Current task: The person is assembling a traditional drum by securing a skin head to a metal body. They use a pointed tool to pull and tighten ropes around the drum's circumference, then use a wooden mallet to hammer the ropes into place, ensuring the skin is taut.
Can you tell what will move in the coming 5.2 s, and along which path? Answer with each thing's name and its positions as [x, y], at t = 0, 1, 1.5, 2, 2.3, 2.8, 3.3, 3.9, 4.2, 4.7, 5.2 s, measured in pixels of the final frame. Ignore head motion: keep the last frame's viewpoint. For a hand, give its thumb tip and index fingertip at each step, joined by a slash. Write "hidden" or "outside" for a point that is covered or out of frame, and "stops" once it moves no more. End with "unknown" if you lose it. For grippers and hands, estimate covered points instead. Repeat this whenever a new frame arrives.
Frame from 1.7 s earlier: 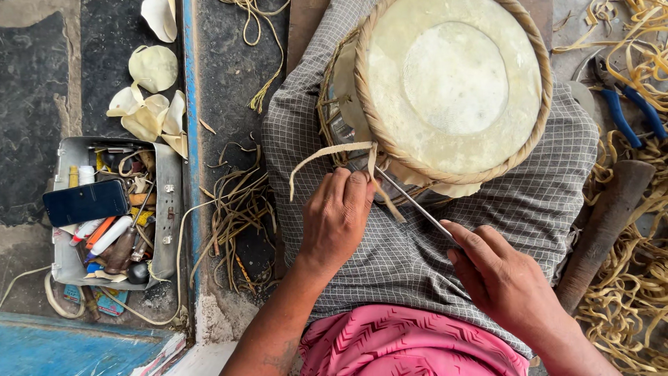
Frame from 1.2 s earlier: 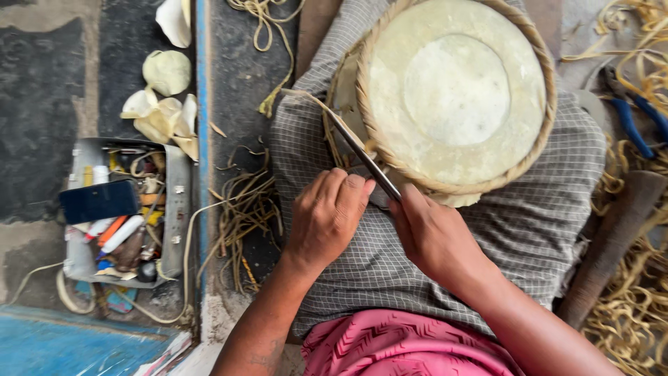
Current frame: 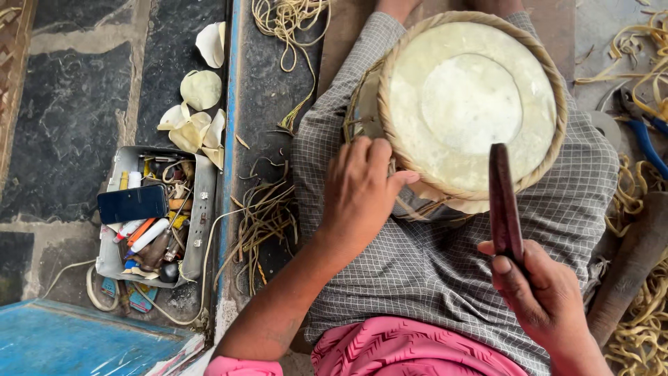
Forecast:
metal drum with skin head: [459, 117] [475, 115] [467, 122] [467, 122] [467, 122] [441, 148] [493, 96] [520, 71] [484, 104] [440, 132] [489, 88]
dark flat knife: [505, 209] [415, 193] [379, 172] [563, 238] [627, 267] hidden hidden hidden hidden hidden hidden
thin lacing rope with frayed end: hidden hidden hidden hidden hidden hidden [456, 177] [573, 132] [544, 197] [500, 202] [542, 196]
left hand: [414, 174]/[387, 156] [392, 173]/[378, 173] [378, 181]/[370, 182] [227, 153]/[214, 150] [350, 155]/[316, 113] [373, 119]/[360, 88] [450, 60]/[443, 38] [605, 43]/outside [538, 198]/[581, 116] [510, 174]/[508, 118] [549, 125]/[603, 46]
right hand: [499, 261]/[488, 246] [436, 243]/[448, 238] [397, 221]/[410, 220] [553, 263]/[551, 239] [619, 273]/[645, 256] [586, 280]/[601, 251] [582, 163]/[547, 144] [615, 134]/[619, 128] [550, 201]/[568, 191] [517, 199]/[525, 196] [512, 224]/[538, 204]

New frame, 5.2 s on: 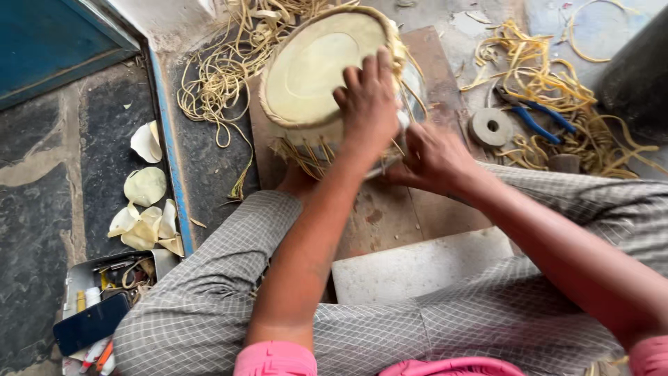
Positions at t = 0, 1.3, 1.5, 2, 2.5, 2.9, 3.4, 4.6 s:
metal drum with skin head: [342, 92] [326, 98] [321, 105] [346, 66] [345, 71] [325, 84] [325, 84] [339, 115]
thin lacing rope with frayed end: [402, 141] [370, 187] [394, 228] [384, 174] [387, 185] [375, 220] [279, 262] [359, 201]
left hand: [387, 100]/[378, 42] [443, 228]/[423, 220] [471, 327]/[443, 308] [363, 160]/[362, 148] [394, 229]/[378, 220] [375, 278]/[364, 264] [292, 266]/[269, 267] [310, 183]/[265, 166]
right hand: [396, 170]/[404, 148] [392, 97]/[407, 86] [384, 108]/[396, 97] [420, 108]/[426, 85] [382, 86]/[425, 43] [386, 140]/[389, 109] [355, 152]/[344, 128] [409, 154]/[422, 122]

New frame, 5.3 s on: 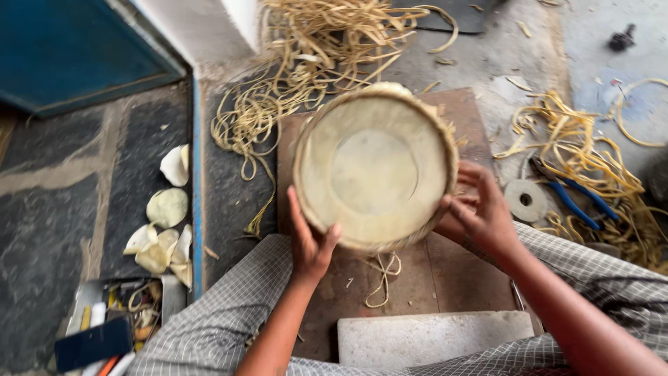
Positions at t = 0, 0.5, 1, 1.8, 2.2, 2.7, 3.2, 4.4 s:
metal drum with skin head: [374, 167] [365, 138] [366, 107] [369, 111] [347, 153] [347, 153] [347, 153] [360, 100]
thin lacing rope with frayed end: [382, 278] [382, 278] [364, 202] [371, 217] [383, 238] [392, 254] [446, 331] [404, 317]
left hand: [336, 226]/[290, 190] [362, 183]/[328, 137] [385, 96]/[349, 47] [395, 148]/[389, 100] [354, 193]/[352, 188] [374, 215]/[371, 219] [350, 218]/[328, 180] [380, 105]/[368, 39]
right hand: [442, 199]/[455, 166] [434, 125]/[440, 115] [411, 147]/[411, 130] [388, 183]/[397, 167] [386, 203]/[393, 207] [417, 281]/[418, 288] [421, 257]/[407, 254] [389, 116]/[405, 105]

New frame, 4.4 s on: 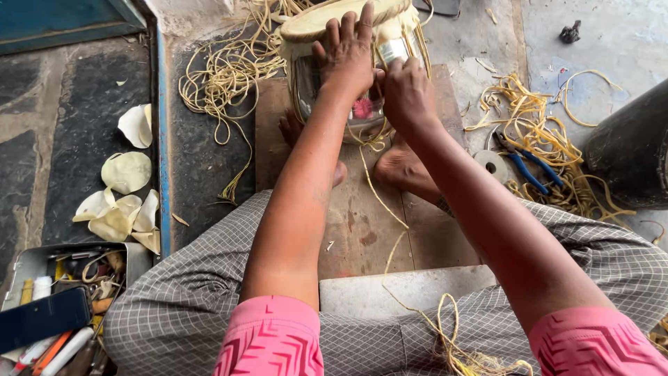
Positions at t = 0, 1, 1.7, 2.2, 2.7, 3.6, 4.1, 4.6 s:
metal drum with skin head: [355, 63] [355, 87] [370, 75] [366, 77] [355, 71] stops
wooden mallet: hidden hidden [557, 341] [611, 337] [574, 276] [447, 61] [340, 104] [407, 288]
thin lacing rope with frayed end: [402, 256] [393, 271] [403, 283] [403, 284] [427, 301] [398, 275] [395, 276] [380, 257]
left hand: [372, 71]/[367, 3] [377, 164]/[368, 151] [353, 139]/[349, 136] [362, 142]/[359, 137] [371, 141]/[368, 137] [352, 144]/[362, 149] [354, 153]/[359, 152] [351, 148]/[357, 151]
right hand: [382, 79]/[397, 70] [369, 175]/[373, 168] [561, 305]/[568, 301] [596, 327]/[576, 315] unknown

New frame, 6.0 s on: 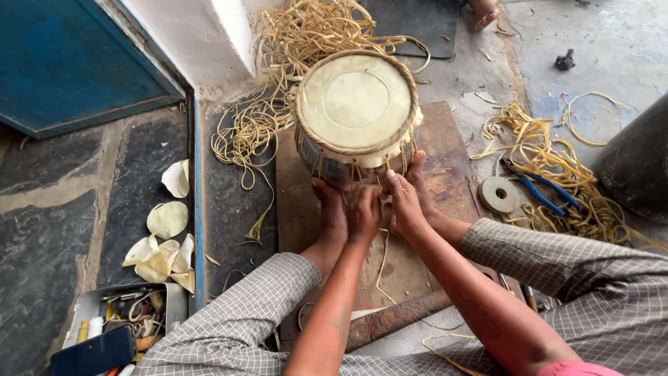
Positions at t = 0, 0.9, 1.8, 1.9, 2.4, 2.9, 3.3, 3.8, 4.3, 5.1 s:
wooden mallet: [417, 311] [417, 311] [417, 311] [417, 311] [417, 311] [417, 311] [417, 311] [417, 299] [474, 307] [444, 252]
thin lacing rope with frayed end: [382, 272] [381, 282] [378, 282] [377, 280] [375, 280] [379, 279] [378, 281] [373, 265] [374, 272] [397, 268]
left hand: [375, 191]/[375, 188] [379, 192]/[386, 186] [367, 183]/[364, 185] [370, 183]/[367, 186] [376, 196]/[380, 185] [372, 189]/[371, 185] [375, 174]/[386, 186] [359, 163]/[367, 175] [353, 166]/[348, 167] [361, 176]/[327, 169]
right hand: [392, 175]/[387, 187] [383, 207]/[380, 195] [385, 175]/[396, 171] [381, 174]/[389, 169] [381, 189]/[378, 189] [382, 177]/[386, 174] [393, 229]/[388, 206] [413, 308]/[397, 291] [462, 315]/[415, 265] [473, 287]/[451, 230]

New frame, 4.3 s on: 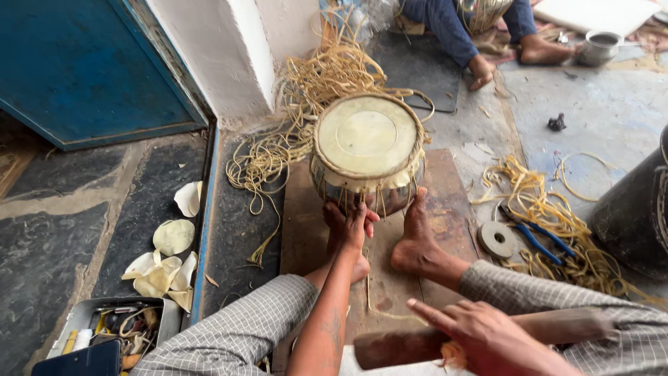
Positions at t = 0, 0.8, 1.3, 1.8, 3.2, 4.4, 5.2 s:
wooden mallet: [475, 336] [446, 277] [428, 267] [431, 249] hidden hidden hidden
thin lacing rope with frayed end: [376, 308] [399, 307] [395, 305] [391, 304] [387, 303] [383, 297] [385, 311]
left hand: [360, 202]/[356, 203] [368, 212]/[336, 205] [363, 211]/[334, 203] [360, 213]/[326, 209] [362, 220]/[363, 223] [376, 227]/[371, 225] [366, 218]/[372, 222]
right hand: [463, 353]/[417, 298] [474, 320]/[452, 263] [439, 305]/[434, 235] [427, 267]/[439, 213] [376, 224]/[380, 213] [382, 214]/[383, 203] [401, 211]/[404, 204]

